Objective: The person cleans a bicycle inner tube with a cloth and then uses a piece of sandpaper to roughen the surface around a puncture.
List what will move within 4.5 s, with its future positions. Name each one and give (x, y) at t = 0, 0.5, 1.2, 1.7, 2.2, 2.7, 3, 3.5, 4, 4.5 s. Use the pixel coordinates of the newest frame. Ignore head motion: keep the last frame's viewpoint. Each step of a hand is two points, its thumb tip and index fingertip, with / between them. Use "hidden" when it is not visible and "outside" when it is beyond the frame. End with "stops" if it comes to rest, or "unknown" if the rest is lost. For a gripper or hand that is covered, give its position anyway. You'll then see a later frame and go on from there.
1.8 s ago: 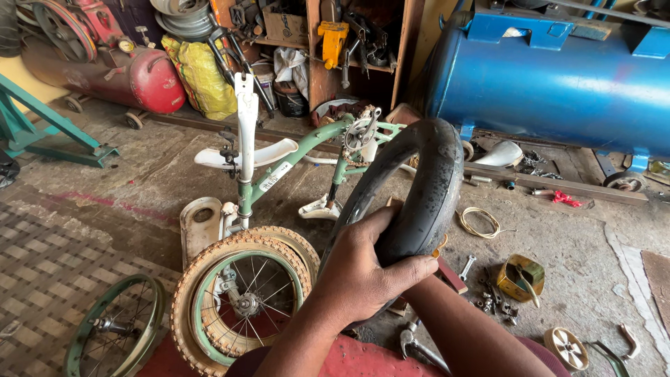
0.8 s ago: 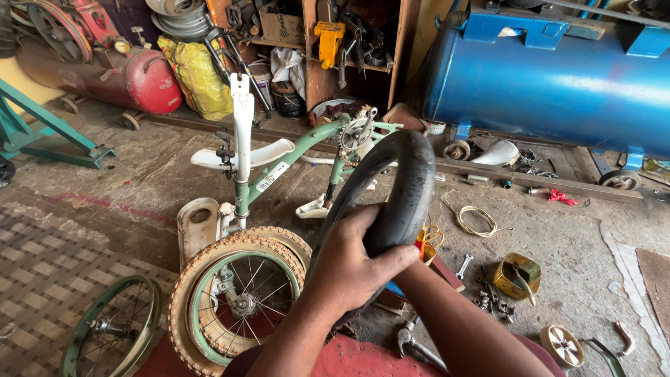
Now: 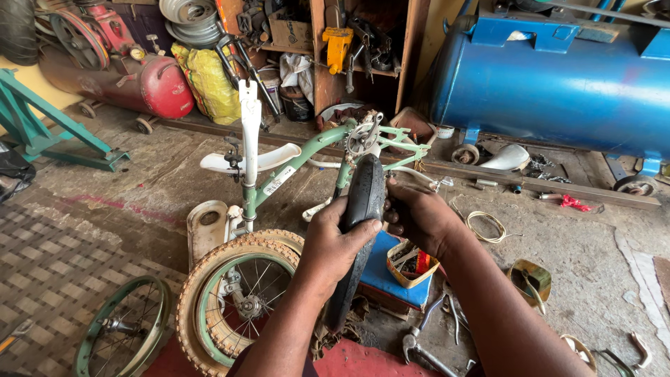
black rubber inner tube: (362, 215) (344, 215) (328, 206) (329, 218) (333, 223) (313, 217) (313, 220) (274, 208) (289, 244) (290, 240)
left hand: (379, 224)/(376, 212) (360, 220)/(356, 209) (344, 213)/(337, 204) (352, 226)/(336, 206) (340, 230)/(338, 213) (313, 186)/(307, 175) (305, 178)/(306, 174) (279, 177)/(275, 179) (284, 180)/(279, 181) (291, 183)/(286, 182)
right hand: (393, 180)/(389, 194) (382, 242)/(374, 237) (345, 223)/(349, 211) (346, 162)/(340, 143) (357, 180)/(341, 165) (331, 205)/(330, 175) (315, 230)/(311, 189) (335, 261)/(317, 251) (322, 277)/(308, 261) (295, 244)/(286, 226)

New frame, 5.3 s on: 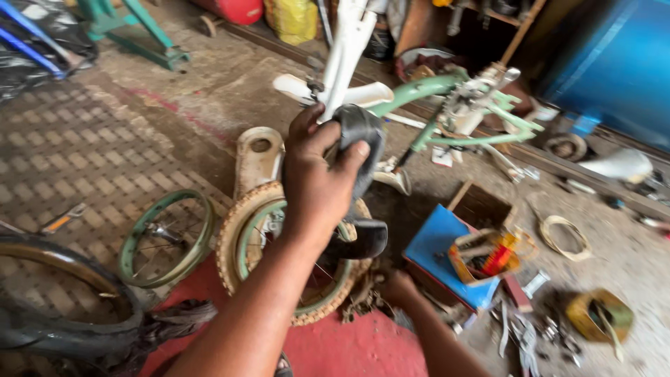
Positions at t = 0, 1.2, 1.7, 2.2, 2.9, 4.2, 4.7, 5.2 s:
black rubber inner tube: (358, 178) (360, 174) (364, 209) (392, 208) (406, 209) (405, 209) (414, 216) (409, 175)
dirty brown cloth: (366, 293) (369, 282) (457, 259) (579, 309) (514, 240) outside (552, 277) (522, 219)
left hand: (363, 144)/(350, 125) (372, 157)/(368, 147) (384, 161)/(378, 149) (410, 169)/(402, 146) (425, 155)/(422, 135) (426, 166)/(409, 131) (435, 168)/(426, 133) (431, 146)/(423, 119)
right hand: (377, 286)/(374, 274) (366, 278)/(364, 276) (492, 190)/(486, 172) (589, 168)/(569, 155) (509, 168)/(510, 140) outside (506, 176)/(510, 143) (525, 165)/(499, 158)

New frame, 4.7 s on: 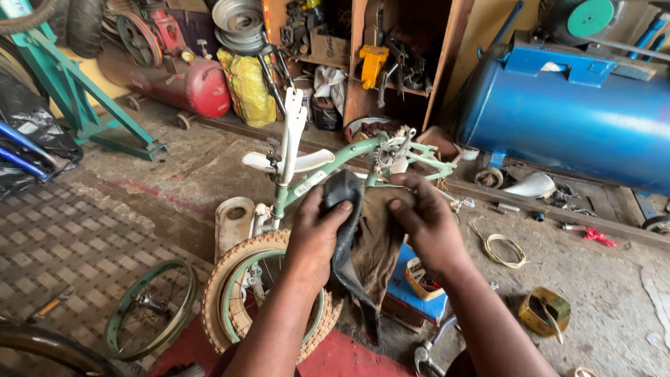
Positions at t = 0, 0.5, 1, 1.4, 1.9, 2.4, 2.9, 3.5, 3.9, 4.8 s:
black rubber inner tube: (343, 241) (332, 212) (336, 223) (327, 207) (347, 281) (339, 290) (362, 236) (360, 285) (366, 239) (355, 289)
dirty brown cloth: (377, 241) (380, 223) (398, 237) (391, 187) (371, 197) (375, 202) (407, 200) (387, 188) (416, 209) (387, 200)
left hand: (349, 206)/(342, 184) (341, 191)/(334, 175) (339, 197)/(338, 191) (344, 199)/(338, 189) (354, 203)/(347, 177) (368, 215)/(360, 194) (367, 206)/(369, 200) (374, 208)/(375, 194) (374, 208)/(377, 195) (372, 210)/(375, 183)
right hand: (392, 203)/(390, 182) (406, 195)/(397, 194) (426, 187)/(438, 163) (420, 194)/(412, 168) (349, 230)/(353, 178) (344, 238)/(357, 187) (454, 185)/(403, 172) (358, 232)/(369, 179) (455, 170)/(425, 152) (359, 235)/(365, 179)

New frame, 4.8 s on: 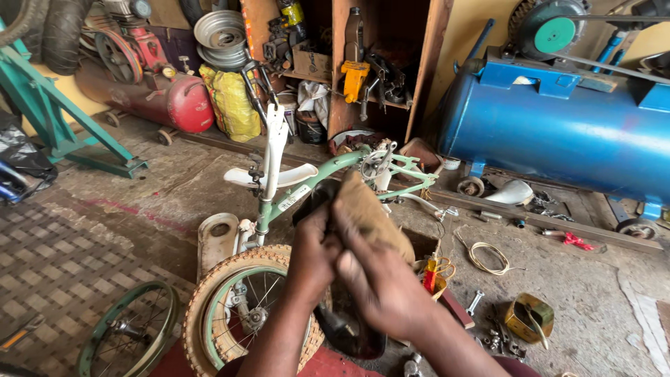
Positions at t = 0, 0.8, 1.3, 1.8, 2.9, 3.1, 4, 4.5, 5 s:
black rubber inner tube: (340, 309) (352, 301) (358, 262) (338, 272) (366, 257) (360, 258) (350, 261) (384, 248) (375, 257)
dirty brown cloth: (368, 218) (385, 212) (412, 226) (381, 221) (399, 262) (395, 304) (411, 354) stops
wooden stick with red sandpaper: (455, 309) (455, 309) (455, 309) (455, 309) (455, 309) (455, 309) (455, 309) (455, 309) (461, 296)
left hand: (355, 227)/(357, 200) (358, 234)/(348, 191) (356, 230)/(361, 204) (356, 228)/(362, 201) (364, 238)/(369, 207) (361, 241)/(364, 207) (354, 251)/(348, 222) (381, 257)/(381, 234) (373, 283)/(371, 259)
right hand: (341, 255)/(346, 197) (355, 241)/(353, 193) (397, 243)/(384, 201) (351, 260)/(365, 202) (441, 190)/(414, 179) (398, 250)/(385, 241) outside (476, 367)/(478, 365) (433, 306)/(438, 293)

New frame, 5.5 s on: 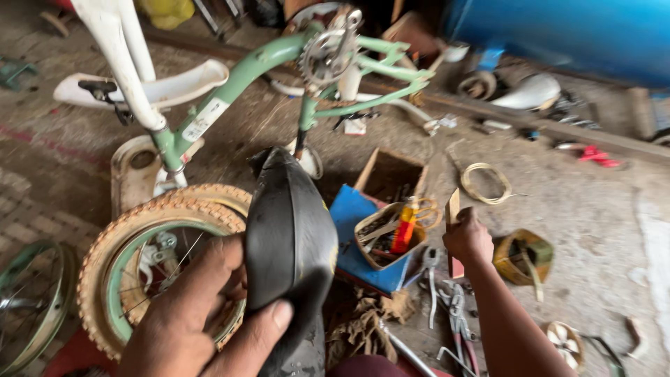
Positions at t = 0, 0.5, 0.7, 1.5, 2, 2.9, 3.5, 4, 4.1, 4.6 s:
black rubber inner tube: (293, 257) (317, 322) (320, 370) (313, 370) outside outside outside outside outside outside
wooden stick with red sandpaper: (454, 232) (566, 285) hidden hidden hidden outside hidden hidden hidden hidden
left hand: (281, 308)/(275, 242) (316, 355)/(315, 285) outside/(310, 319) outside/(299, 334) outside/(299, 360) outside outside outside outside outside
right hand: (450, 226)/(461, 216) (530, 245)/(546, 217) outside outside outside/(429, 322) outside outside outside outside outside

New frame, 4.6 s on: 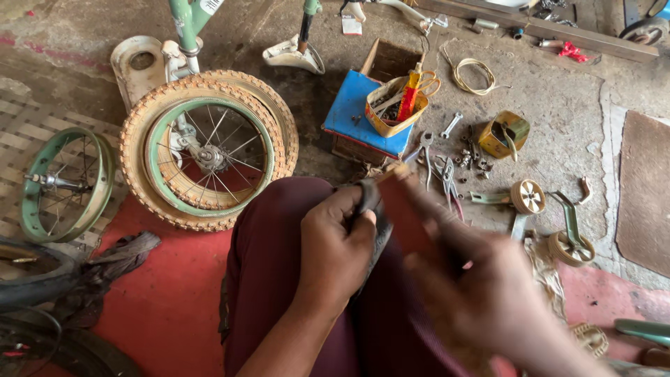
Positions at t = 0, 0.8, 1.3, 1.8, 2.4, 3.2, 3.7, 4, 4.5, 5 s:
wooden stick with red sandpaper: (424, 251) (415, 185) (426, 199) (430, 226) (445, 238) (422, 193) (412, 221) (390, 152) (406, 147) (414, 158)
left hand: (369, 213)/(377, 205) (373, 208)/(387, 191) (372, 208)/(383, 194) (376, 208)/(387, 193) (376, 215)/(389, 198) (371, 206)/(386, 187) (365, 204)/(379, 184) (364, 205)/(375, 183) (370, 204)/(380, 186) (371, 207)/(382, 189)
right hand: (413, 252)/(416, 169) (404, 153)/(411, 111) (412, 169)/(421, 113) (413, 186)/(418, 128) (436, 196)/(447, 142) (419, 169)/(433, 113) (405, 184)/(414, 123) (396, 139)/(412, 84) (408, 130)/(427, 73) (412, 141)/(428, 88)

